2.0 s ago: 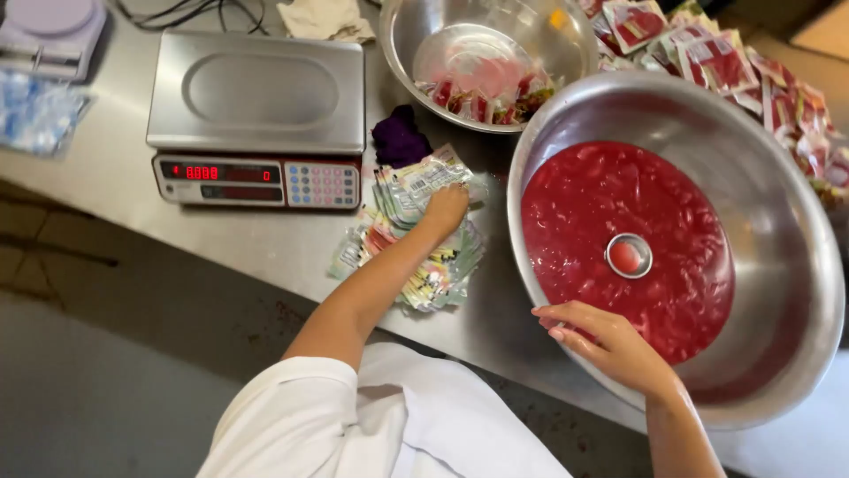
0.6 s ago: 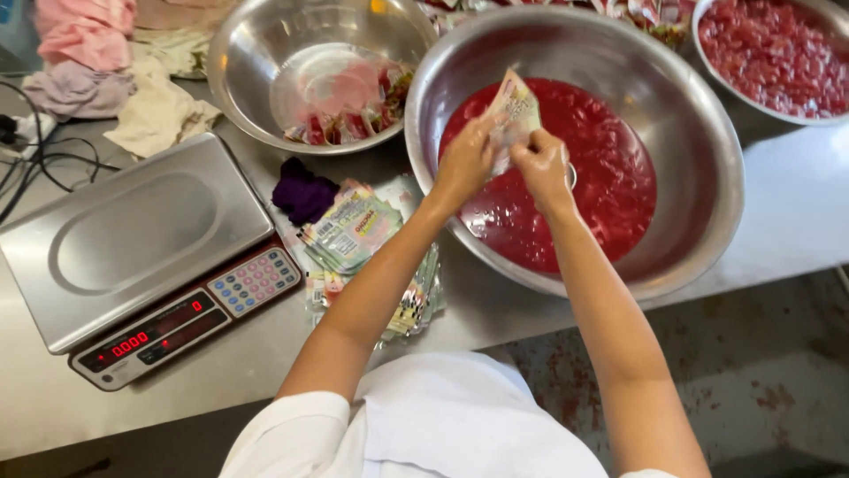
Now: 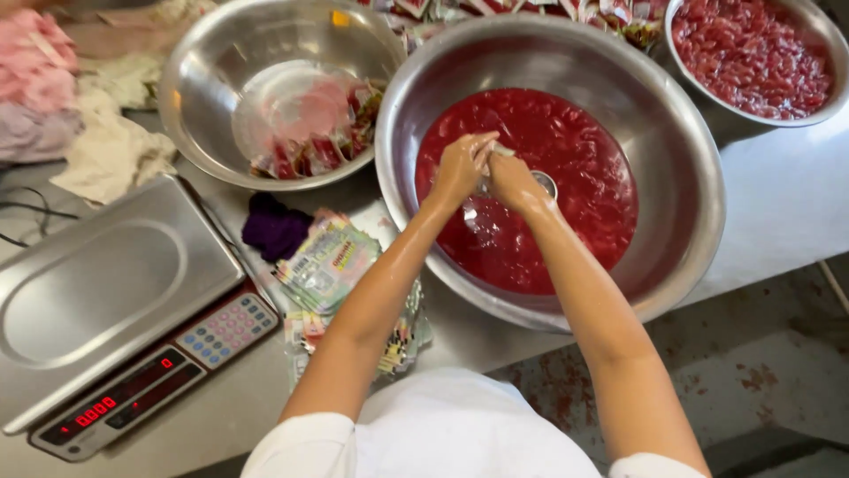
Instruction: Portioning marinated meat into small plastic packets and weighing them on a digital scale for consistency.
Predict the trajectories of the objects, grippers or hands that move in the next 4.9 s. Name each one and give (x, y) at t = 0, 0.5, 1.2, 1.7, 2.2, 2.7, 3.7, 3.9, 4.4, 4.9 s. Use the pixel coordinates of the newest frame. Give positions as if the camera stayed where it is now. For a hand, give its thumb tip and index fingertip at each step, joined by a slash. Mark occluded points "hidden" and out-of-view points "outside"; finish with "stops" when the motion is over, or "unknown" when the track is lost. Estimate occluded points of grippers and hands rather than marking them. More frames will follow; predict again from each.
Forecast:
printed plastic tocino packet: (486, 173) (481, 114) (472, 124) (477, 133) (469, 130) (473, 138) (467, 169) (475, 160) (489, 153) (142, 201)
handful of red marinated meat: hidden hidden hidden (531, 182) (530, 177) (529, 170) (473, 142) (478, 150) hidden hidden
left hand: (492, 146)/(499, 133) (470, 129)/(478, 102) (465, 132)/(468, 112) (466, 123)/(467, 114) (463, 121)/(461, 116) (468, 128)/(463, 123) (464, 126)/(470, 145) (466, 131)/(471, 138) (475, 119)/(484, 146) (110, 172)/(109, 181)
right hand: (488, 182)/(489, 169) (520, 208)/(522, 207) (497, 221)/(487, 202) (525, 195)/(518, 181) (491, 205)/(484, 191) (529, 167)/(521, 150) (468, 158)/(460, 142) (499, 132)/(490, 126) (519, 134)/(517, 146) (492, 202)/(497, 188)

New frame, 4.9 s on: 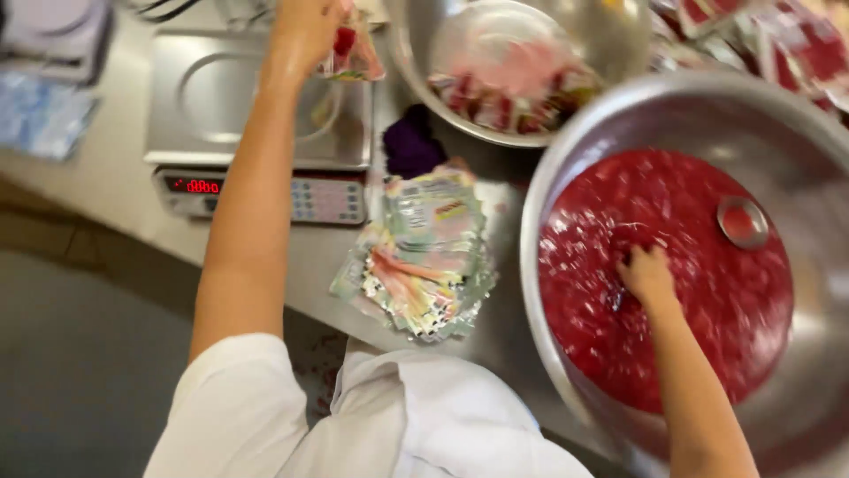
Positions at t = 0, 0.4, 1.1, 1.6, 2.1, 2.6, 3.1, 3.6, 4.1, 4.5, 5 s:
printed plastic tocino packet: (350, 48) (285, 84) (286, 77) (367, 51) (664, 186) (666, 239) (655, 225) (311, 64) (249, 101) (260, 95) (260, 97)
handful of red marinated meat: hidden hidden (638, 250) (649, 254) (662, 258) (783, 241) hidden hidden hidden hidden hidden
left hand: (344, 5)/(336, 13) (386, 110)/(374, 77) (329, 69)/(308, 48) outside/(360, 6) (687, 142)/(681, 160) (676, 206)/(652, 225) (668, 181)/(656, 206) (269, 36)/(269, 50) (319, 77)/(290, 45) (297, 87)/(281, 58) (299, 78)/(281, 68)
right hand: (618, 261)/(632, 253) (621, 263)/(615, 243) (651, 246)/(649, 237) (622, 256)/(613, 232) (662, 257)/(656, 250) (774, 243)/(774, 231) (795, 244)/(775, 231) (625, 280)/(630, 262) (636, 268)/(632, 259) (697, 222)/(703, 215) (634, 228)/(635, 221)

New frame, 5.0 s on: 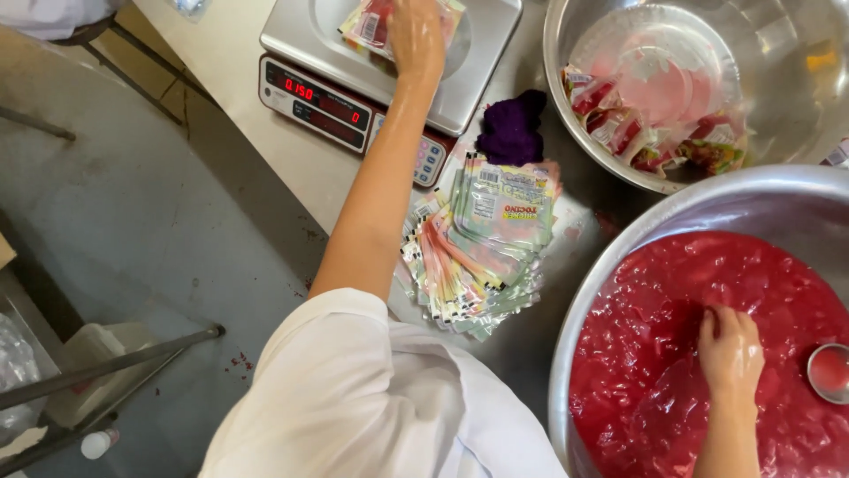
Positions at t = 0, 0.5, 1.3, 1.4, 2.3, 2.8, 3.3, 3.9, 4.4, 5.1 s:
printed plastic tocino packet: (398, 25) (409, 12) (387, 1) (389, 2) outside outside outside (385, 48) (372, 20) (396, 36)
left hand: (443, 20)/(430, 3) outside (111, 161)/(100, 150) (116, 154)/(104, 143) (208, 112)/(194, 90) (440, 7)/outside outside outside outside (456, 55)/(455, 44)
right hand: (715, 318)/(718, 310) (714, 186)/(709, 174) (419, 43)/(421, 31) (429, 40)/(436, 35) (413, 33)/(399, 10) (397, 34)/(381, 14) (374, 29)/(372, 27) (436, 44)/(435, 56) (410, 43)/(407, 41) (752, 376)/(767, 373)

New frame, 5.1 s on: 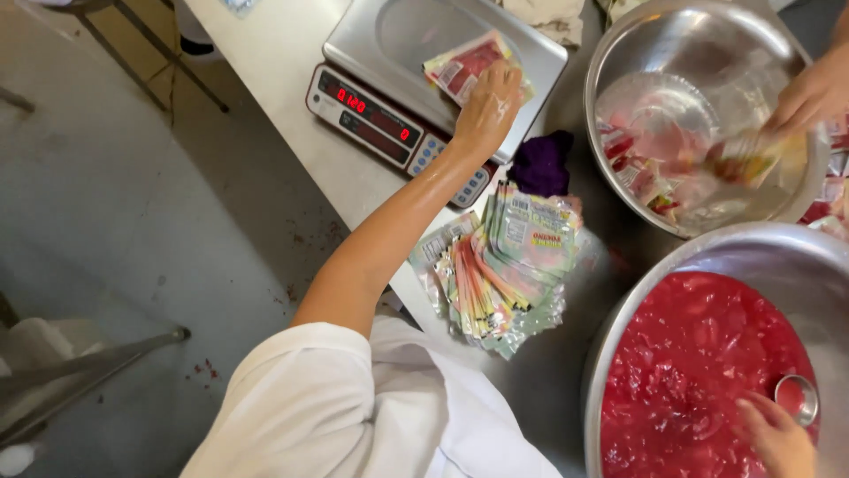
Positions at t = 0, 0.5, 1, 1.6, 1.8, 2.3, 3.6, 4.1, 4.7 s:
printed plastic tocino packet: (475, 70) (479, 70) (654, 119) (790, 327) (790, 310) (794, 306) (762, 341) (761, 367) (655, 120)
small round metal cup: (796, 400) (796, 400) (796, 400) (723, 352) (709, 349) hidden (841, 349) (725, 425) (725, 425)
left hand: (515, 92)/(516, 83) (497, 85)/(519, 64) (694, 68)/(660, 77) (828, 308)/(817, 299) (823, 284)/(810, 276) (824, 278)/(813, 277) (791, 312)/(767, 322) (792, 352)/(784, 354) (649, 62)/(664, 74)
right hand: (738, 400)/(747, 398) (776, 429)/(792, 443) (778, 429)/(780, 433) (724, 362)/(734, 365) (714, 359)/(724, 366) (722, 368)/(724, 363) outside (781, 435)/(819, 418) (687, 150)/(685, 110)

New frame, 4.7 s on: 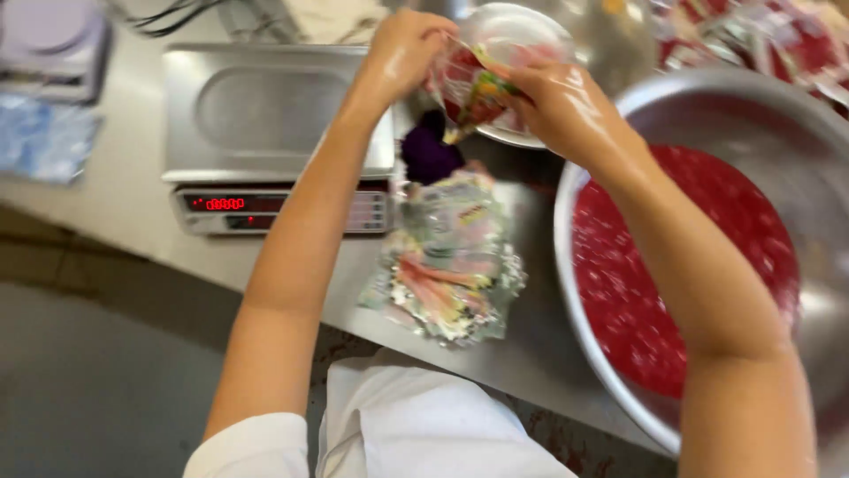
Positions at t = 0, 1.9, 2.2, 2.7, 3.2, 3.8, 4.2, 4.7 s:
printed plastic tocino packet: (470, 88) (515, 31) (570, 103) (566, 94) stops
printed plastic tocino packet: (451, 219) (451, 219) (443, 211) (460, 188) (684, 187) (724, 177) (686, 157) (676, 152)
left hand: (437, 40)/(458, 39) (425, 201)/(431, 179) (453, 249)/(456, 228) (475, 205)/(476, 204) (680, 245)/(689, 241) (726, 189)/(761, 177) (678, 158)/(705, 139) (670, 159)/(710, 134)
right hand: (509, 98)/(486, 67) (501, 24)/(512, 20) (573, 86)/(594, 79) (555, 92)/(543, 98) (685, 259)/(695, 229) (737, 271)/(729, 257) (667, 261)/(666, 269) (645, 272)/(635, 259)

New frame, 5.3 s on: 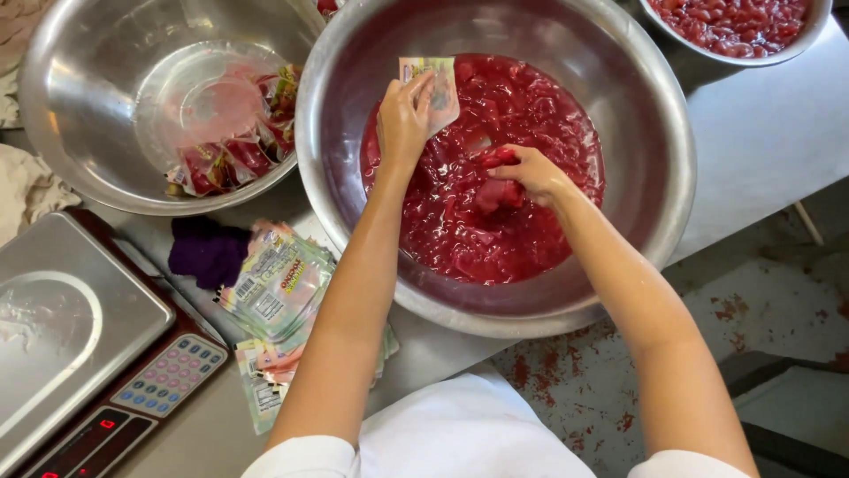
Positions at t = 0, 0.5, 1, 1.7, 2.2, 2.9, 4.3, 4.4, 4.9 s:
printed plastic tocino packet: (430, 93) (444, 103) (450, 125) (445, 133) (470, 138) (26, 307) (22, 319) (28, 318) (253, 149)
handful of red marinated meat: (499, 183) (526, 105) (482, 44) hidden hidden hidden hidden hidden hidden
small piece of red marinated meat: hidden hidden hidden hidden hidden hidden (494, 174) (494, 177) (493, 146)
left hand: (429, 88)/(429, 74) (439, 101)/(441, 86) (445, 97)/(447, 86) (437, 92)/(446, 114) (459, 102)/(466, 109) outside (64, 292)/(3, 305) (1, 297)/outside (225, 108)/(243, 108)
right hand: (490, 173)/(486, 164) (518, 95)/(520, 76) (470, 34)/(479, 10) (461, 91)/(450, 89) (498, 105)/(500, 122) (470, 172)/(466, 148) (502, 177)/(483, 171) (495, 176)/(483, 172) (499, 135)/(483, 135)

